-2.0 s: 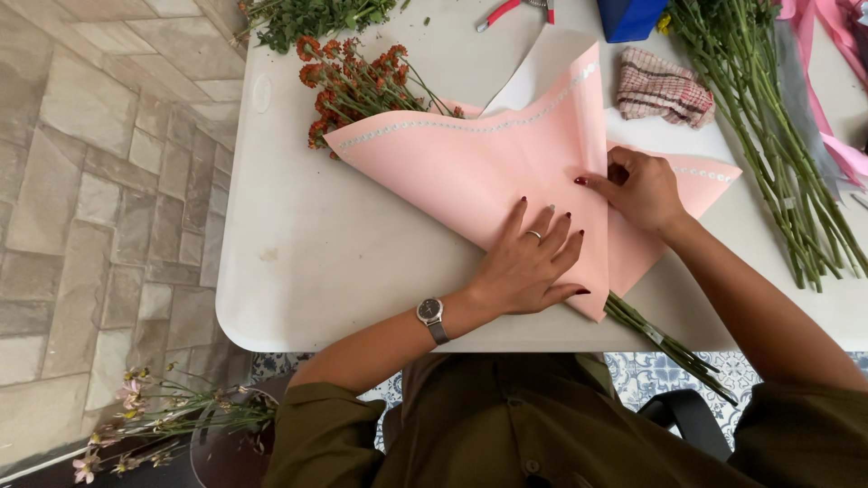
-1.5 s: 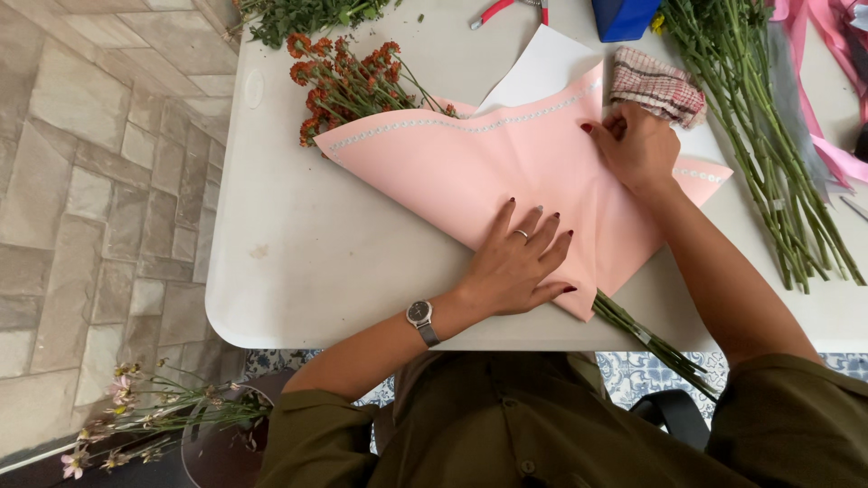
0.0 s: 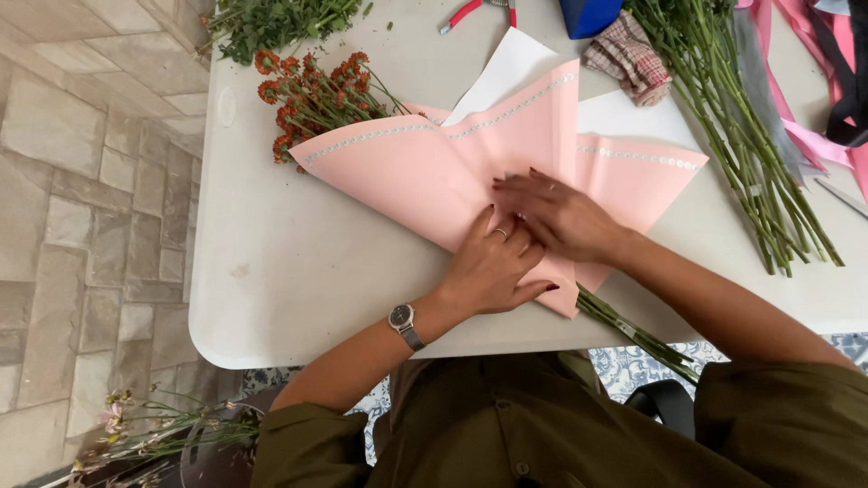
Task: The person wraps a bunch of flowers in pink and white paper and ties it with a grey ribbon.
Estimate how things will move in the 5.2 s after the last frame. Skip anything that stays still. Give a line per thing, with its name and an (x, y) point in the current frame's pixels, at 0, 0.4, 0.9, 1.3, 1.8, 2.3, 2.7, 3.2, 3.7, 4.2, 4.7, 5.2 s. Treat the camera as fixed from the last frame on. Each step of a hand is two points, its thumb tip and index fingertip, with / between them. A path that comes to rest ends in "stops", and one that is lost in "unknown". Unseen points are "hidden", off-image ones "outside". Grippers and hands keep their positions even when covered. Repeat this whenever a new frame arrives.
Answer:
piece of clear tape: hidden hidden hidden hidden hidden hidden hidden hidden hidden hidden outside (608, 21)
left hand: (552, 281)/(541, 240) (517, 246)/(500, 216) (471, 190)/(445, 170) (464, 179)/(453, 171) (500, 211)/(496, 198) (533, 273)/(522, 234) (538, 261)/(546, 225) (543, 254)/(554, 216) stops
right hand: (522, 204)/(497, 183) (519, 217)/(502, 190) (518, 218)/(503, 190) (519, 220)/(502, 194) (510, 259)/(497, 221) (530, 229)/(507, 194) (545, 179)/(532, 141) outside outside outside outside/(606, 13) (606, 27)/(602, 39)

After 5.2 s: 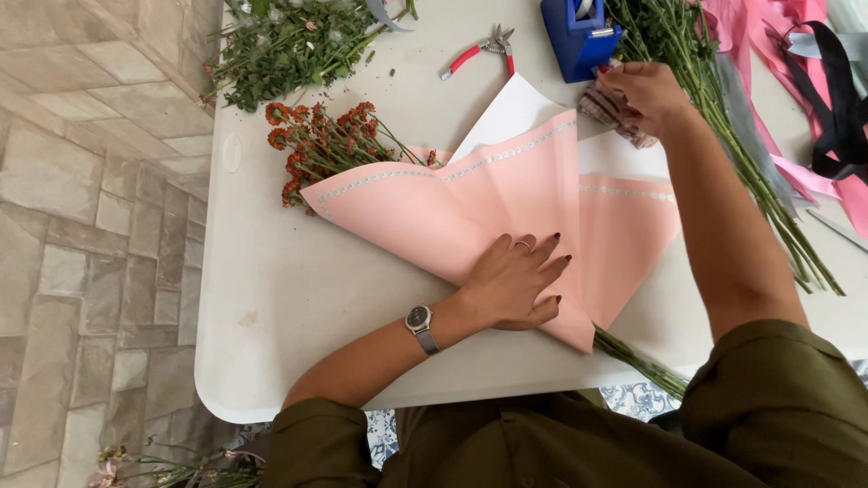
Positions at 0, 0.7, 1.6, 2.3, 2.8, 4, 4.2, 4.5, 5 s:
piece of clear tape: (604, 69) (573, 246) (575, 247) hidden hidden hidden hidden hidden hidden
left hand: (557, 297)/(562, 257) (555, 298)/(567, 260) (556, 299)/(568, 261) (554, 301)/(567, 262) (554, 299)/(566, 263) (413, 154)/(434, 166) (402, 153)/(428, 169) (395, 161)/(413, 173) (517, 260)/(509, 235)
right hand: (602, 74)/(598, 85) (568, 246)/(584, 254) (583, 244)/(614, 244) (586, 271)/(571, 243) (585, 282)/(579, 242) (517, 216)/(503, 174) (517, 216)/(503, 173) (516, 217)/(491, 195) (519, 209)/(511, 172)

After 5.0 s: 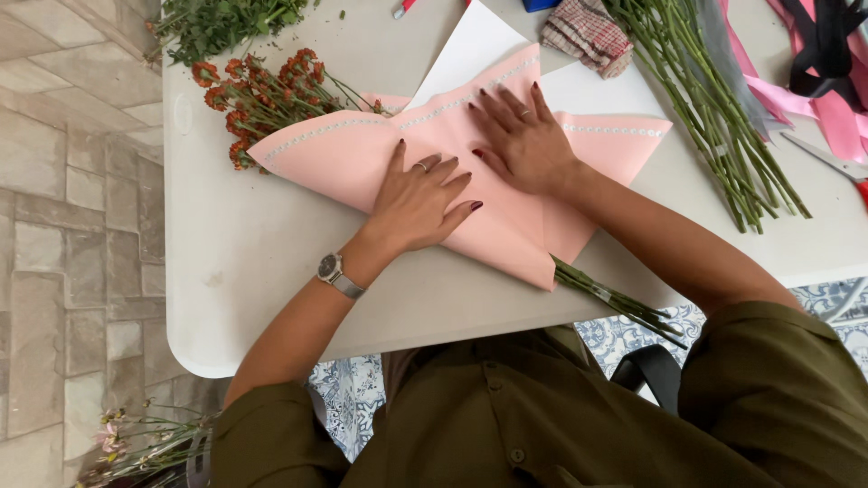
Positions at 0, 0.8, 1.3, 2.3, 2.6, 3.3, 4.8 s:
pink and white wrapping paper: (464, 152) (472, 151) (472, 163) (493, 140) (497, 139) (494, 136) (414, 230)
left hand: (473, 203)/(468, 179) (477, 199)/(473, 173) (466, 219)/(465, 193) (484, 180)/(467, 171) (492, 174)/(466, 165) (513, 219)/(504, 200) (246, 190)/(214, 178)
right hand: (476, 151)/(466, 112) (628, 167)/(644, 158) (594, 215)/(583, 211) (584, 184)/(576, 165) (594, 181)/(577, 173) (589, 188)/(562, 189) (527, 259)/(476, 252)

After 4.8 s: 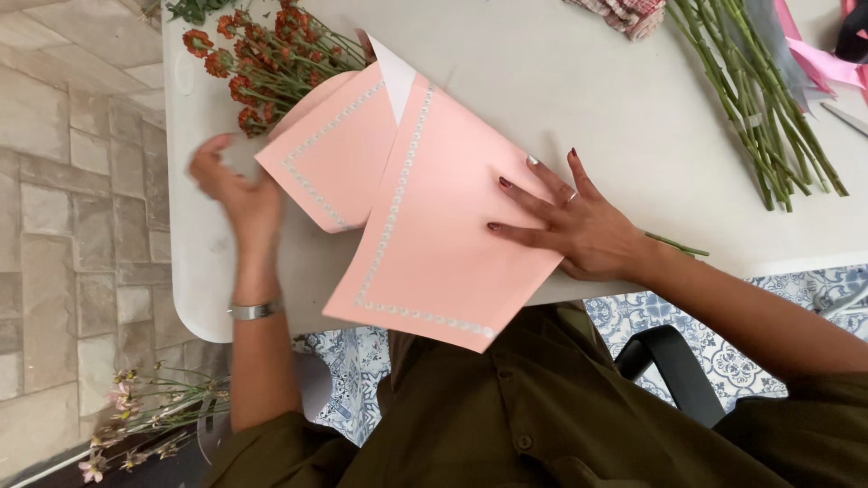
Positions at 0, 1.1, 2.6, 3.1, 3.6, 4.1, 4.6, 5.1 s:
pink and white wrapping paper: (427, 203) (434, 196) (431, 120) (424, 135) (446, 157) (449, 152) (445, 150) (411, 152)
bunch of orange flowers: (275, 64) (282, 68) (270, 20) (268, 19) (276, 77) (268, 93) (268, 96) (266, 89)
left hand: (253, 157)/(220, 142) (508, 221)/(508, 144) (488, 133)/(498, 145) (499, 164)/(496, 166) (499, 192)/(509, 156) (517, 216)/(505, 159) (505, 146)/(505, 120) (448, 169)/(455, 146)
right hand: (544, 236)/(492, 228) (617, 236)/(638, 224) (658, 191)/(617, 221) (505, 136)/(486, 158) (517, 122)/(509, 149) (529, 103)/(518, 129) (536, 110)/(533, 141) (482, 218)/(462, 179)

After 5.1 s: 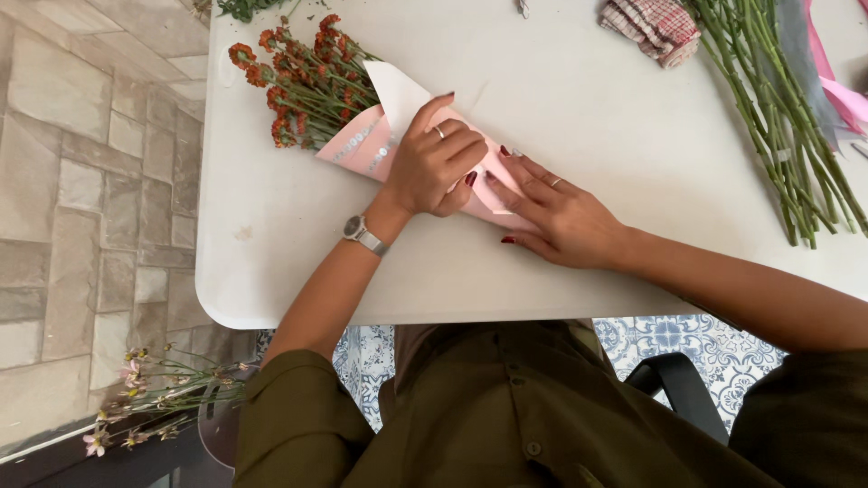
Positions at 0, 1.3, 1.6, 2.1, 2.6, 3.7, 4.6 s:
pink and white wrapping paper: (441, 156) (448, 159) stops
left hand: (476, 176)/(484, 154) (518, 199)/(536, 151) stops
right hand: (505, 227)/(489, 186) (567, 244)/(551, 207) (659, 28)/(641, 9) outside outside outside outside

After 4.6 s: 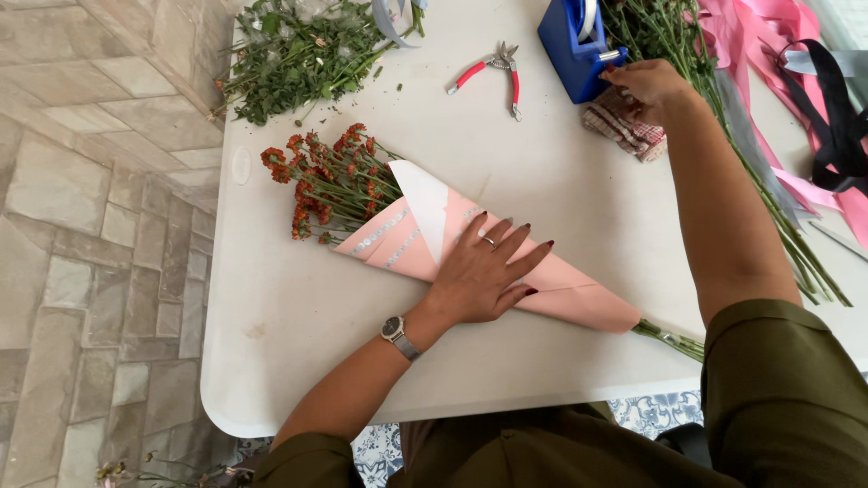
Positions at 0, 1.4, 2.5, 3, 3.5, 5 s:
piece of clear tape: (606, 68) (556, 291) (562, 293) (550, 292) (549, 289) (547, 274)
right hand: (602, 77)/(608, 77) (563, 300)/(558, 289) (584, 298)/(564, 292) (559, 301)/(554, 289) (557, 300)/(554, 280) (547, 279)/(567, 253)

